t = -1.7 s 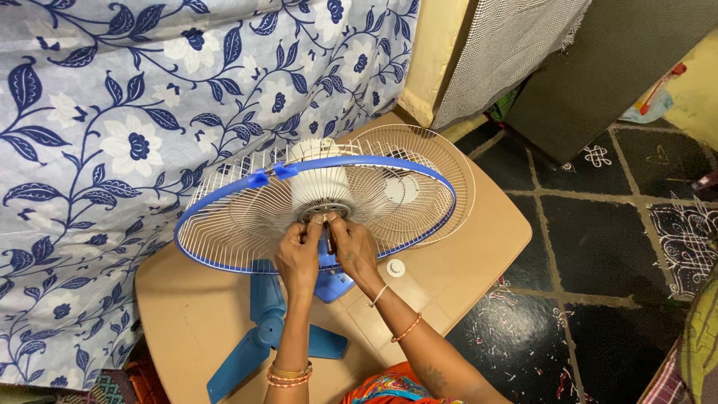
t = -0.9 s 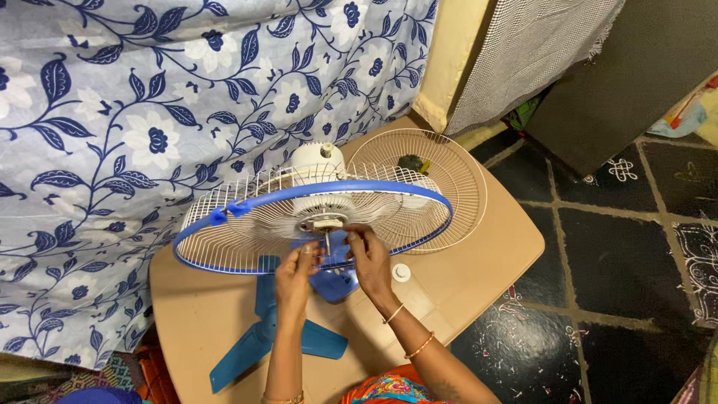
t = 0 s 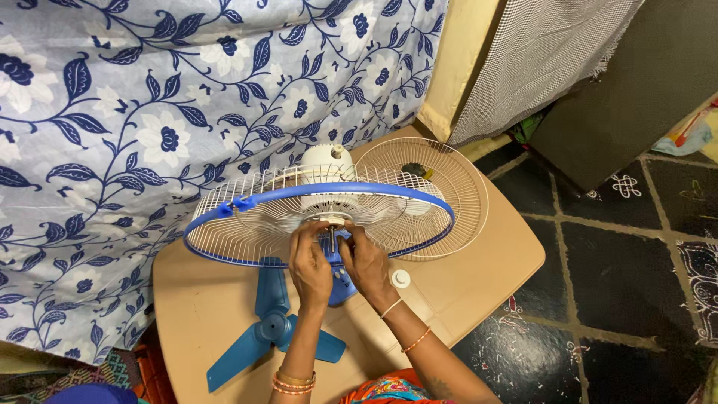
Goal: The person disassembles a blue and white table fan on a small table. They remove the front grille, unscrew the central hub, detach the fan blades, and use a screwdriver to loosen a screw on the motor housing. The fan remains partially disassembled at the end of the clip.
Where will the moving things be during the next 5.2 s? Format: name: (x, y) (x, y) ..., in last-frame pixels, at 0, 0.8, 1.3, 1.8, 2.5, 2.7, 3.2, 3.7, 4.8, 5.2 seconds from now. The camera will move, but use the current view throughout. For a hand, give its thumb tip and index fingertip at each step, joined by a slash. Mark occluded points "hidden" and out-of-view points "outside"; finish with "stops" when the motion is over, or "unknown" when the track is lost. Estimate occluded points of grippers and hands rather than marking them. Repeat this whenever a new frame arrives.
blue and white table fan with rear grille: (329, 206) (329, 206) (329, 206) (329, 206) (329, 206) (329, 206) (329, 206) (323, 215) (317, 226) (330, 265)
white plastic lock nut: (332, 221) (321, 230) (319, 226) (324, 230) (317, 224) (316, 226) (294, 234) stops
teal three-blade fan propeller: (275, 328) (275, 328) (275, 328) (275, 328) (275, 328) (275, 328) (275, 328) (274, 327) (236, 333) (236, 333)
left hand: (313, 244)/(322, 225) (319, 218)/(322, 236) (319, 217)/(324, 232) (321, 221)/(316, 235) (318, 218)/(314, 231) (314, 220)/(315, 232) (250, 263)/(239, 272) (304, 331)/(262, 313) (192, 260)/(197, 251) (211, 320)/(222, 309)
right hand: (342, 243)/(349, 225) (347, 229)/(335, 241) (348, 226)/(334, 242) (350, 223)/(331, 236) (348, 223)/(323, 233) (345, 222)/(324, 232) (355, 273)/(345, 271) (347, 286)/(360, 261) (340, 293)/(346, 270) (405, 326)/(400, 305)

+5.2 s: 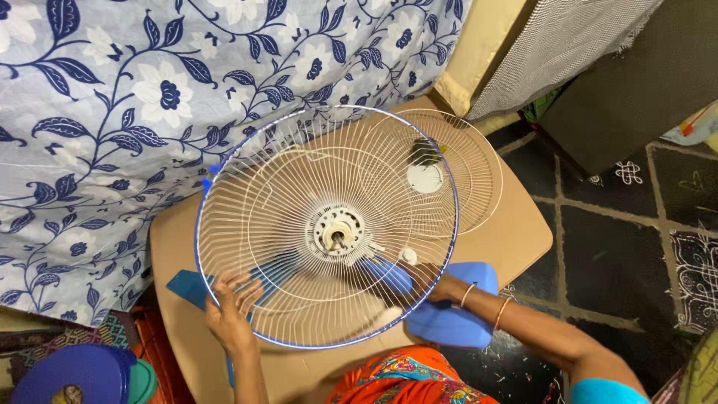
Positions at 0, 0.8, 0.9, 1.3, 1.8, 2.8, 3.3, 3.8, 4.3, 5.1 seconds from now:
blue and white table fan with rear grille: (350, 240) (349, 265) (350, 267) (368, 269) (368, 267) (358, 263) stops
white plastic lock nut: (337, 236) (337, 236) (337, 236) (359, 271) (361, 263) (350, 260) (340, 265) (338, 260) stops
left hand: (217, 285)/(228, 274) (287, 349)/(241, 355) (286, 336)/(257, 327) (333, 282)/(328, 259) (333, 284)/(325, 262) (336, 287)/(322, 265) (345, 284)/(323, 272) (325, 276)/(327, 258) (347, 282)/(319, 263) (349, 283)/(326, 264)
right hand: (407, 301)/(403, 280) (431, 255)/(426, 244) (437, 248)/(432, 238) (361, 275)/(352, 258) (347, 265)/(348, 256) (347, 281)/(342, 261) (347, 267)/(348, 262) (349, 276)/(352, 276) (342, 265)/(336, 252) (345, 261)/(346, 248)

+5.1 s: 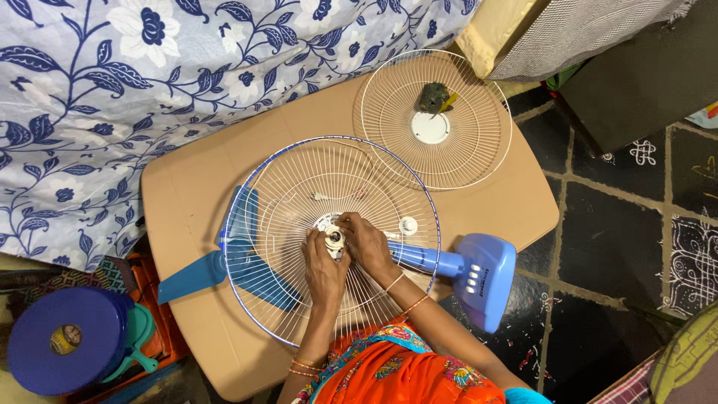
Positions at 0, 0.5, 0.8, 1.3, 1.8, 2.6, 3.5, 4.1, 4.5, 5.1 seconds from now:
left hand: (345, 254)/(322, 233) (345, 250)/(324, 228) (339, 250)/(330, 226) (330, 252)/(340, 226) (330, 249)/(320, 239) (323, 241)/(318, 236) (342, 247)/(316, 231) (325, 240)/(327, 222) (323, 243)/(331, 223) (331, 243)/(318, 241)
right hand: (342, 231)/(344, 218) (344, 231)/(341, 224) (347, 230)/(348, 226) (353, 242)/(352, 238) (348, 241)/(325, 229) (346, 247)/(344, 224) (344, 231)/(348, 220) (349, 232)/(345, 227) (344, 245)/(349, 236) (345, 238)/(338, 213)

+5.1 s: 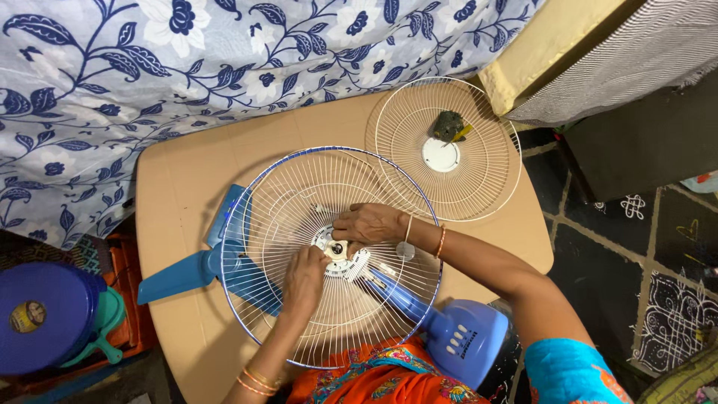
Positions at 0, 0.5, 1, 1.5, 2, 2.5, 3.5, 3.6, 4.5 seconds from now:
left hand: (333, 260)/(319, 256) (346, 268)/(323, 254) (335, 265)/(341, 232) (330, 260)/(325, 247) (326, 256)/(322, 252) (330, 251)/(329, 238) (325, 259)/(338, 234) (324, 261)/(338, 236) (340, 278)/(326, 253)
right hand: (349, 260)/(346, 233) (350, 262)/(346, 236) (334, 257)/(356, 255) (354, 256)/(337, 233) (352, 265)/(353, 241) (353, 259)/(360, 242) (358, 263)/(353, 255) (352, 264)/(352, 256) (350, 259)/(353, 233)

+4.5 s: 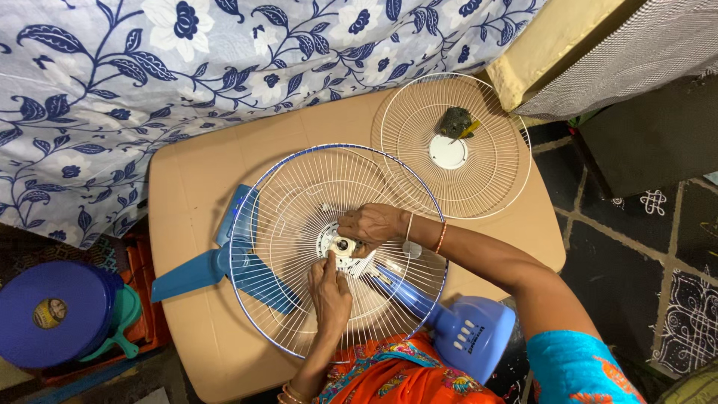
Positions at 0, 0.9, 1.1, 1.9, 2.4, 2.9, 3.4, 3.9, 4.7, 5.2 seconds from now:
left hand: (344, 276)/(329, 251) (329, 256)/(329, 240) (326, 253)/(328, 242) (328, 246)/(329, 239) (336, 259)/(332, 242) (345, 260)/(330, 253) (324, 260)/(340, 234) (331, 261)/(328, 235) (351, 263)/(327, 250) (319, 266)/(330, 235)
right hand: (352, 257)/(355, 231) (357, 253)/(343, 229) (351, 253)/(340, 231) (343, 265)/(355, 243) (341, 266)/(350, 240) (349, 261)/(338, 234) (351, 255)/(347, 239) (356, 249)/(347, 234) (345, 238)/(349, 234) (353, 265)/(344, 242)

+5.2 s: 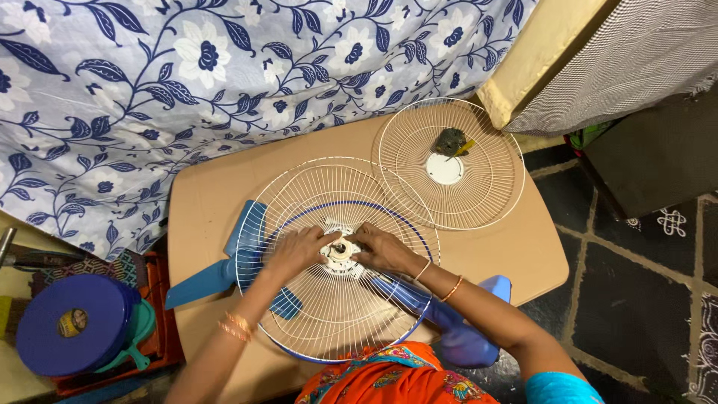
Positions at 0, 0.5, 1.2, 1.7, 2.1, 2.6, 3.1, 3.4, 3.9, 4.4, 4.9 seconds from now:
left hand: (326, 265)/(336, 236) (331, 262)/(340, 235) (353, 271)/(337, 257) (361, 292)/(354, 289) (338, 268)/(334, 238) (342, 271)/(326, 242) (343, 279)/(336, 265) (338, 270)/(326, 246) (341, 275)/(335, 255) (358, 286)/(352, 279) (335, 258)/(334, 241)
right hand: (357, 262)/(348, 241) (355, 260)/(355, 240) (363, 245)/(352, 227) (362, 241)/(352, 226) (368, 244)/(355, 228) (364, 266)/(354, 237) (364, 265)/(353, 236) (362, 264)/(352, 233) (357, 249)/(351, 236) (345, 234)/(349, 228) (355, 240)/(356, 233)

